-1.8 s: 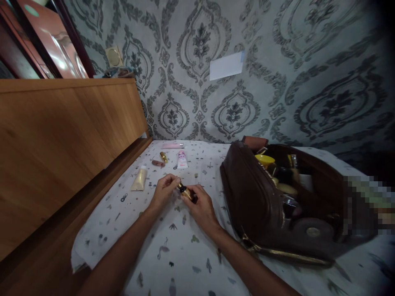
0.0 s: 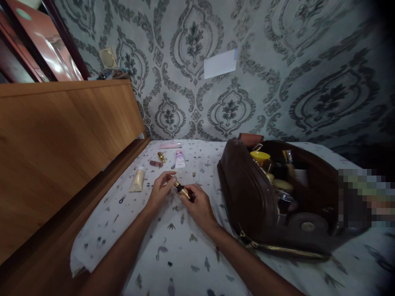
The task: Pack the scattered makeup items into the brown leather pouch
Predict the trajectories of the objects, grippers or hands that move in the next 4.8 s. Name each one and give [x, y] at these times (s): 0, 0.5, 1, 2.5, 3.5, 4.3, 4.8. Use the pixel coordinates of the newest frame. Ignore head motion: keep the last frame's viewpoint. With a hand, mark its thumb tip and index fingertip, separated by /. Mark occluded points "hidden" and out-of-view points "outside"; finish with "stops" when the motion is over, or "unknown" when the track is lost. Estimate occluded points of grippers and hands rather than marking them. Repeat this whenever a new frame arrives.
black and gold bottle: [183, 191] [184, 191] [184, 192] [204, 157] [301, 184] [283, 188] [270, 181]
left hand: [175, 178]/[177, 174] [178, 181]/[176, 173] [178, 182]/[175, 174] [213, 145]/[203, 138] [325, 174]/[324, 175] [309, 185]/[293, 183] [319, 153]/[321, 158]
right hand: [182, 195]/[181, 192] [182, 196]/[181, 192] [181, 196]/[180, 193] [191, 180]/[181, 190] [187, 190]/[189, 200] [186, 195]/[187, 197] [187, 190]/[188, 199]

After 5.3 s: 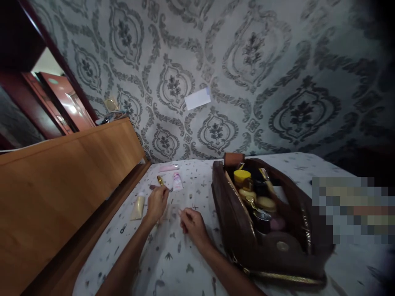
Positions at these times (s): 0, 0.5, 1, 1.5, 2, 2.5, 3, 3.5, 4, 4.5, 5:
pink lip gloss: [154, 187] [162, 193] [170, 200] [181, 208] [179, 210] [178, 210] [176, 209] [174, 208] [173, 206] [171, 187] [234, 177]
left hand: [167, 190]/[168, 195] [157, 189]/[160, 186] [158, 188]/[160, 189] [173, 203]/[175, 199] [169, 203]/[172, 204] [173, 210]/[173, 203] [177, 211]/[176, 208] [177, 212]/[177, 208] [180, 211]/[180, 207] [180, 189]/[178, 184] [244, 176]/[242, 174]
right hand: [178, 209]/[184, 223] [177, 208]/[182, 223] [177, 209]/[181, 221] [177, 211]/[176, 206] [174, 213]/[175, 212] [175, 213]/[179, 212] [177, 213]/[181, 214] [177, 213]/[179, 211] stops

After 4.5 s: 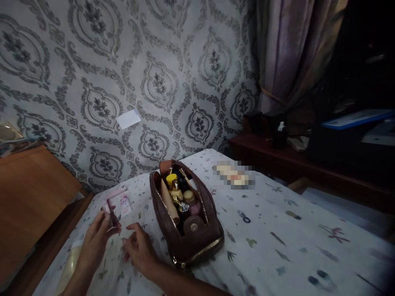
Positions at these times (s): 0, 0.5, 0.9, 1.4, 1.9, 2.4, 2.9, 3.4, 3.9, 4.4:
pink lip gloss: [111, 215] [163, 182] [166, 183] [167, 177] [181, 192] [186, 194] [187, 194] [184, 197] stops
left hand: [114, 214]/[115, 209] [162, 180]/[162, 179] [163, 180]/[164, 180] [166, 175]/[167, 175] [179, 190]/[182, 188] [187, 199]/[186, 195] [189, 200]/[186, 195] [166, 188]/[169, 183] [111, 235]/[115, 231] [115, 247]/[119, 250]
right hand: [121, 241]/[125, 232] [121, 240]/[123, 235] [120, 241]/[122, 237] [120, 241]/[122, 240] [123, 242]/[123, 244] [120, 242]/[122, 244] [122, 242]/[123, 244] [121, 241]/[122, 244] [119, 241]/[125, 250] [117, 241]/[123, 254]

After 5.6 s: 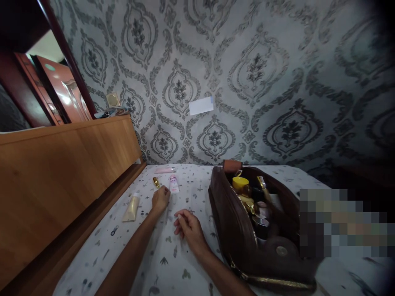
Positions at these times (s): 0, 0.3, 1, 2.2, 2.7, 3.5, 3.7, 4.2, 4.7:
small gold bottle: [157, 183] [157, 183] [155, 182] [174, 211] stops
left hand: [168, 192]/[169, 193] [169, 190]/[167, 191] [155, 186]/[154, 186] [167, 201]/[165, 211] [166, 202]/[168, 199] [162, 198]/[161, 220] [165, 200]/[165, 218] [163, 198]/[161, 210] [167, 202]/[163, 214]
right hand: [176, 214]/[175, 218] [176, 213]/[175, 218] [176, 213]/[175, 218] [180, 209]/[177, 212] [181, 209]/[180, 209] stops

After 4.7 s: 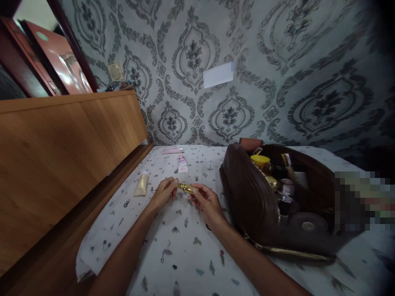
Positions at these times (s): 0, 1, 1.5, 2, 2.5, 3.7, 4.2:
left hand: [179, 179]/[175, 190] [181, 183]/[178, 187] [179, 179]/[177, 189] [181, 181]/[179, 186] [183, 184]/[180, 187] stops
right hand: [192, 188]/[191, 186] [191, 188]/[192, 187] [192, 187]/[191, 188] [192, 187]/[191, 188] [192, 188]/[191, 188] [188, 190]/[186, 196] [194, 187]/[190, 195]

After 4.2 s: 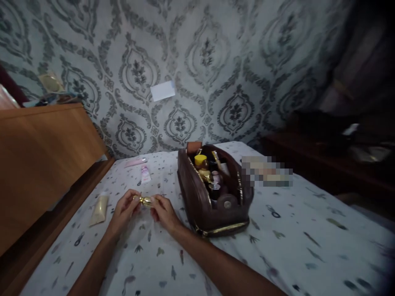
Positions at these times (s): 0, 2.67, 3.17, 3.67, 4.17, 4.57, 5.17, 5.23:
small gold bottle: [144, 201] hidden hidden [224, 191] stops
left hand: [140, 196]/[140, 198] [238, 188]/[234, 196] [235, 182]/[231, 192] [178, 210]/[179, 209] [137, 202]/[137, 211] [137, 200]/[138, 208] [140, 184]/[141, 183] [140, 184]/[141, 183]

